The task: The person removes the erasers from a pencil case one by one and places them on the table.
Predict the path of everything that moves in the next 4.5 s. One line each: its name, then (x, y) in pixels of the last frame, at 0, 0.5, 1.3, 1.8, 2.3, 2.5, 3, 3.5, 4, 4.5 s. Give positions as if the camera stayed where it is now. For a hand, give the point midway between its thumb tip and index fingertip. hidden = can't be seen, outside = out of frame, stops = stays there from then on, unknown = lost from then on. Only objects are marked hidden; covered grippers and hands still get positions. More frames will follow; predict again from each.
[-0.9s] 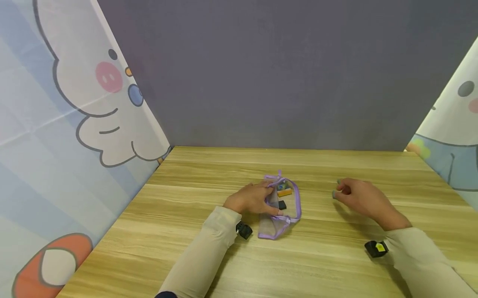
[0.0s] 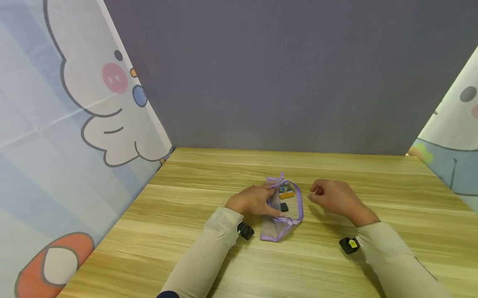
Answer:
right hand: (313, 197) (298, 199) (288, 207) (286, 208) (285, 209) (286, 211) (287, 210) (288, 211) (289, 210) (292, 210)

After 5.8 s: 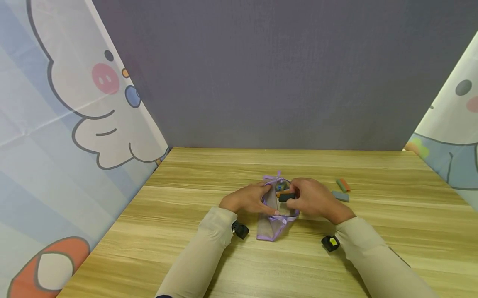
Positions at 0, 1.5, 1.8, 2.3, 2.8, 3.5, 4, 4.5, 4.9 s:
black eraser: (286, 198) (289, 192) (292, 190) (295, 190) (301, 193) (314, 189) (319, 188) (323, 189) (326, 195)
right hand: (295, 203) (297, 198) (301, 196) (305, 195) (311, 197) (323, 194) (329, 191) (332, 193) (334, 198)

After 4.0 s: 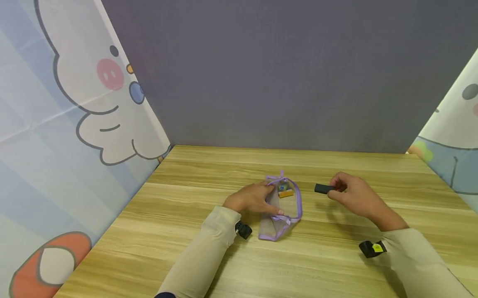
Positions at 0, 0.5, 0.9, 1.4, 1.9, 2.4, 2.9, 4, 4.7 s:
black eraser: (323, 189) (327, 191) (330, 196) (331, 200) (331, 202) (333, 202) stops
right hand: (333, 192) (336, 194) (337, 199) (338, 203) (339, 205) (341, 205) (342, 204) (334, 198) (318, 196)

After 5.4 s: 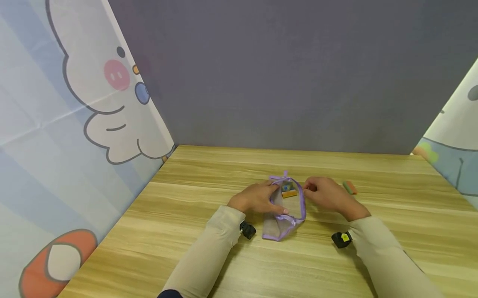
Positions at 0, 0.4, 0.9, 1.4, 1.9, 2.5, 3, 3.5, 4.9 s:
right hand: (306, 194) (299, 190) (294, 191) (292, 190) (288, 190) (287, 191) (286, 193) (286, 195) (290, 196)

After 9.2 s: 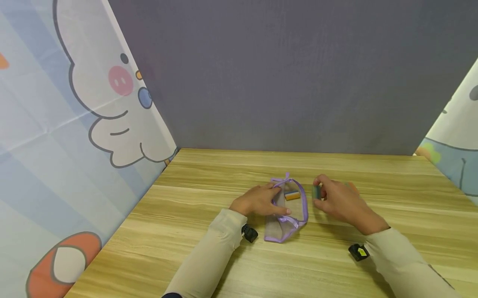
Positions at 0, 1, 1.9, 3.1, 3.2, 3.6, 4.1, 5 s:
teal green eraser: (317, 192) (333, 193) (347, 189) (358, 190) (359, 190) (362, 192) (364, 193) (368, 197)
right hand: (317, 196) (334, 196) (348, 193) (361, 195) (362, 195) (365, 195) (368, 197) (373, 202)

